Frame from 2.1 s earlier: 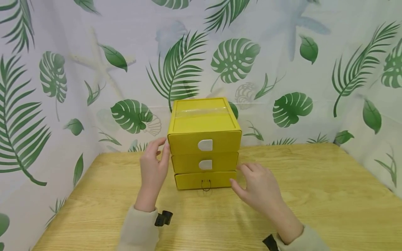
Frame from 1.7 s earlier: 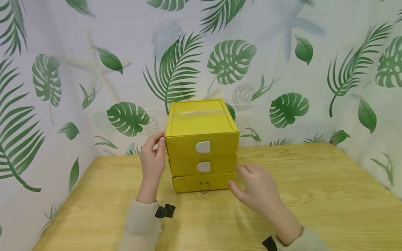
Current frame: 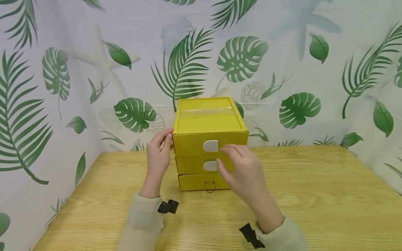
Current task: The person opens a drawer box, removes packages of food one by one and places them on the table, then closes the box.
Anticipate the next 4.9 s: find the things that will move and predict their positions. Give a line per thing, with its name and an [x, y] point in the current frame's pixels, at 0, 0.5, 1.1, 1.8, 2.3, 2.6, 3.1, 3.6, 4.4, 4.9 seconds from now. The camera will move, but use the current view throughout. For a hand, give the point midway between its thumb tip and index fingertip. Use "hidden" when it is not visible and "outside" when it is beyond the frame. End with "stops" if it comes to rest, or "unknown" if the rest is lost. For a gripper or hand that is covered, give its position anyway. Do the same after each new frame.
right hand: [224, 154] [215, 149] [211, 147] [210, 144] [211, 144] [211, 144] [211, 144] [212, 145] [211, 147] [212, 148]

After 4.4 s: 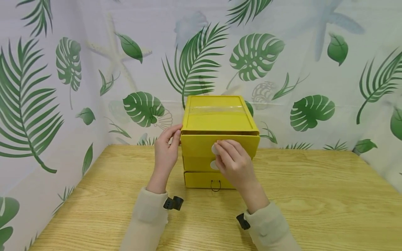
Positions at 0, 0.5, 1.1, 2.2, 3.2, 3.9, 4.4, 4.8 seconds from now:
yellow plastic drawer with white handle: [220, 145] [220, 146] [221, 148] [220, 151] [221, 153] [221, 154] [222, 156] [223, 158]
right hand: [221, 147] [221, 147] [222, 151] [222, 155] [222, 157] [223, 160] [223, 163] [223, 166]

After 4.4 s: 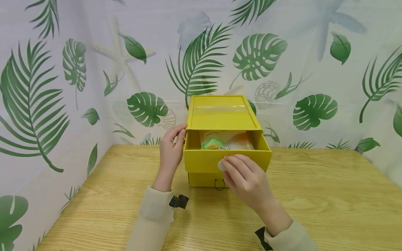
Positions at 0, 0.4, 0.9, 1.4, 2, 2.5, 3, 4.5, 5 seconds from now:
yellow plastic drawer with white handle: [227, 155] [228, 157] [229, 159] [230, 163] [231, 167] [232, 171] [232, 174] [232, 179] [231, 179]

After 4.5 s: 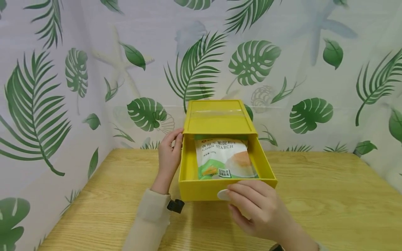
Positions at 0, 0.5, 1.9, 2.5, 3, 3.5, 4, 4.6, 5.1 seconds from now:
white and green corn starch bag: [224, 160] [224, 160] [224, 160] [215, 157] [212, 158] [210, 156] [212, 156] [215, 154] [217, 152]
right hand: [232, 193] [240, 162] [239, 162] [241, 163] [237, 163] [232, 160] [233, 155] [233, 146] [236, 144]

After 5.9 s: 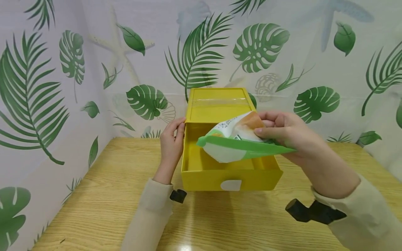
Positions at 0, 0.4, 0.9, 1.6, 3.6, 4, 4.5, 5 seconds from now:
white and green corn starch bag: [240, 139] [250, 140] [267, 139] [319, 126] [304, 170] [298, 173] [294, 181] [293, 183]
right hand: [252, 128] [262, 129] [280, 129] [331, 115] [307, 159] [305, 161] [300, 171] [300, 177]

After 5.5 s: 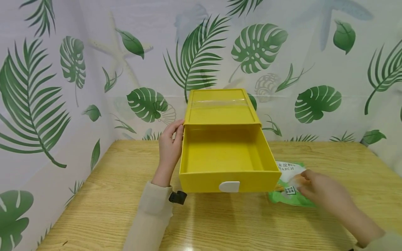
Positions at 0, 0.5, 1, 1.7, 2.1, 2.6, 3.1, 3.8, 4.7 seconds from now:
white and green corn starch bag: [291, 183] [291, 183] [289, 182] [284, 168] [282, 160] [281, 157] [280, 154] [281, 159] [281, 159]
right hand: [296, 178] [280, 193] [281, 195] [273, 183] [268, 177] unknown

